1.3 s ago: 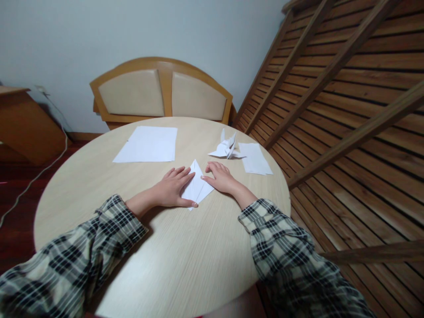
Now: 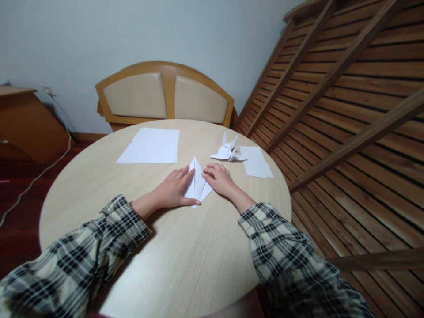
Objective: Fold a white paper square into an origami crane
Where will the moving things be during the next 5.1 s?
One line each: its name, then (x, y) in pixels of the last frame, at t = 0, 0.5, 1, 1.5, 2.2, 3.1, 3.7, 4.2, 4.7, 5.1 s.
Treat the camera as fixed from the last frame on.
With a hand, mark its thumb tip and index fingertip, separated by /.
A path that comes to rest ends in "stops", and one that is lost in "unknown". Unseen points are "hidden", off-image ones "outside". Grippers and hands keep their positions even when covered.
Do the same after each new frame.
partly folded white origami paper: (197, 183) (196, 177) (201, 168) (192, 162) (191, 164) (196, 172) (197, 175) (195, 178) (193, 182) (194, 186)
left hand: (199, 205)/(194, 171) (198, 196)/(192, 161) (205, 194)/(199, 167) (186, 178)/(196, 167) (190, 169)/(193, 169) (182, 159)/(190, 171) (194, 174)/(193, 176) (192, 173)/(192, 175) (193, 174)/(188, 178) (193, 177)/(188, 180)
right hand: (203, 175)/(202, 173) (201, 175)/(204, 173) (205, 167)/(209, 166) (203, 164)/(204, 165) (205, 161)/(198, 167) (204, 163)/(203, 169) (202, 167)/(202, 171) (199, 173)/(202, 173) stops

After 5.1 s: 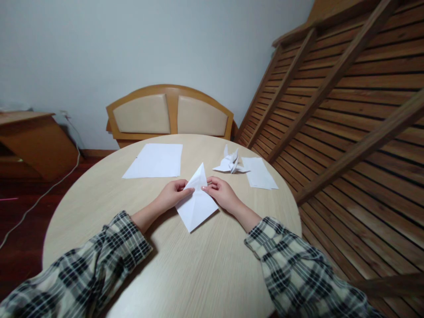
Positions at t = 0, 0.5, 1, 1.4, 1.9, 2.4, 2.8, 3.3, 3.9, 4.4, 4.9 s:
partly folded white origami paper: (197, 200) (196, 197) (197, 192) (188, 183) (188, 183) (191, 188) (194, 193) (198, 196) (201, 197) (202, 198) (203, 200)
left hand: (196, 190)/(191, 194) (194, 185)/(187, 193) (195, 188)/(193, 188) (186, 179)/(184, 179) (186, 179)/(185, 180) (190, 183)/(190, 182) (192, 187)/(193, 181) (191, 193)/(193, 181) (196, 206)/(201, 193) (196, 223)/(201, 194) (203, 226)/(202, 195)
right hand: (200, 189)/(202, 186) (200, 186)/(203, 187) (202, 185)/(205, 187) (209, 180)/(205, 177) (208, 183)/(203, 181) (207, 184)/(201, 181) (208, 191)/(201, 191) (213, 195)/(205, 194) (214, 198)/(207, 198) (213, 201)/(209, 199) (210, 196)/(213, 198)

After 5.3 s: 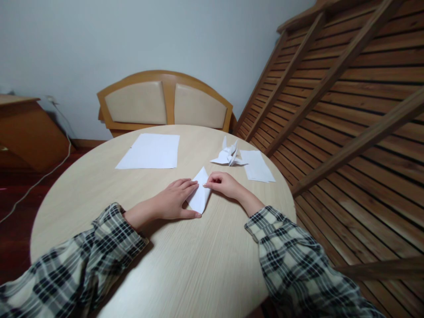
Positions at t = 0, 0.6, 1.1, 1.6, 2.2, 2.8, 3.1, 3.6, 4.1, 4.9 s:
left hand: (201, 217)/(200, 186) (200, 218)/(200, 187) (200, 219)/(200, 187) (210, 204)/(200, 189) (210, 206)/(201, 188) (208, 207)/(200, 189) (206, 210)/(201, 188) (204, 215)/(201, 186) (197, 210)/(200, 185) (196, 216)/(200, 187)

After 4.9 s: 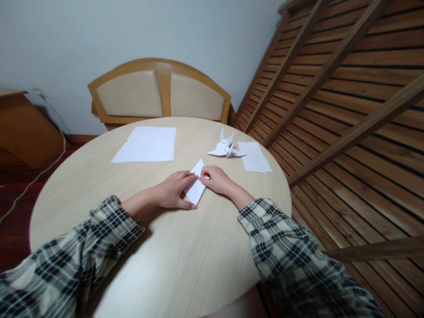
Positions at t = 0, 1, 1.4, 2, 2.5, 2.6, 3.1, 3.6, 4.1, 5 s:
left hand: (194, 207)/(198, 179) (204, 201)/(199, 180) (203, 205)/(200, 179) stops

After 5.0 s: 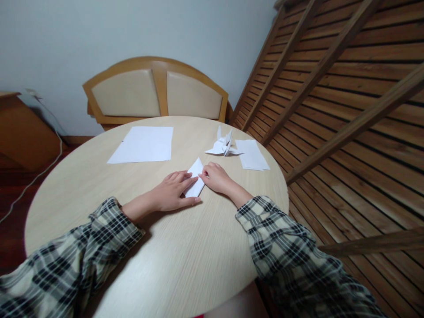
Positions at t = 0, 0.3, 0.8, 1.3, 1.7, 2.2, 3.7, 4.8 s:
left hand: (200, 202)/(197, 179) (198, 202)/(196, 179) (198, 203)/(196, 178) (193, 210)/(195, 179) (192, 195)/(194, 180) (193, 195)/(193, 187) (185, 202)/(191, 193) (187, 213)/(194, 203)
right hand: (200, 175)/(203, 178) (200, 175)/(203, 178) (200, 175)/(203, 178) (200, 175)/(203, 178) (199, 175)/(203, 178) (203, 166)/(207, 171) (200, 190)/(199, 192) (211, 179)/(207, 182)

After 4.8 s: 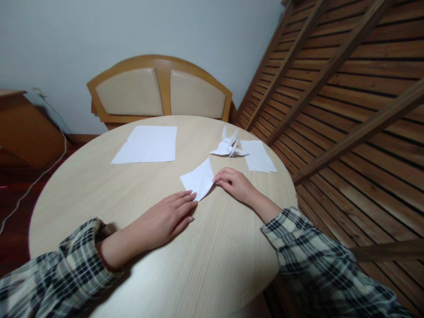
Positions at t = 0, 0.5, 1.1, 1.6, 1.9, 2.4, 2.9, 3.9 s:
left hand: (192, 217)/(199, 206) (189, 220)/(197, 208) (185, 221)/(195, 208) (186, 220)/(194, 209) (185, 220)/(191, 211) (190, 210)/(201, 200) (192, 210)/(200, 204) (192, 211)/(199, 204)
right hand: (216, 181)/(212, 184) (212, 187)/(211, 185) (205, 189)/(211, 190) (204, 187)/(210, 187) stops

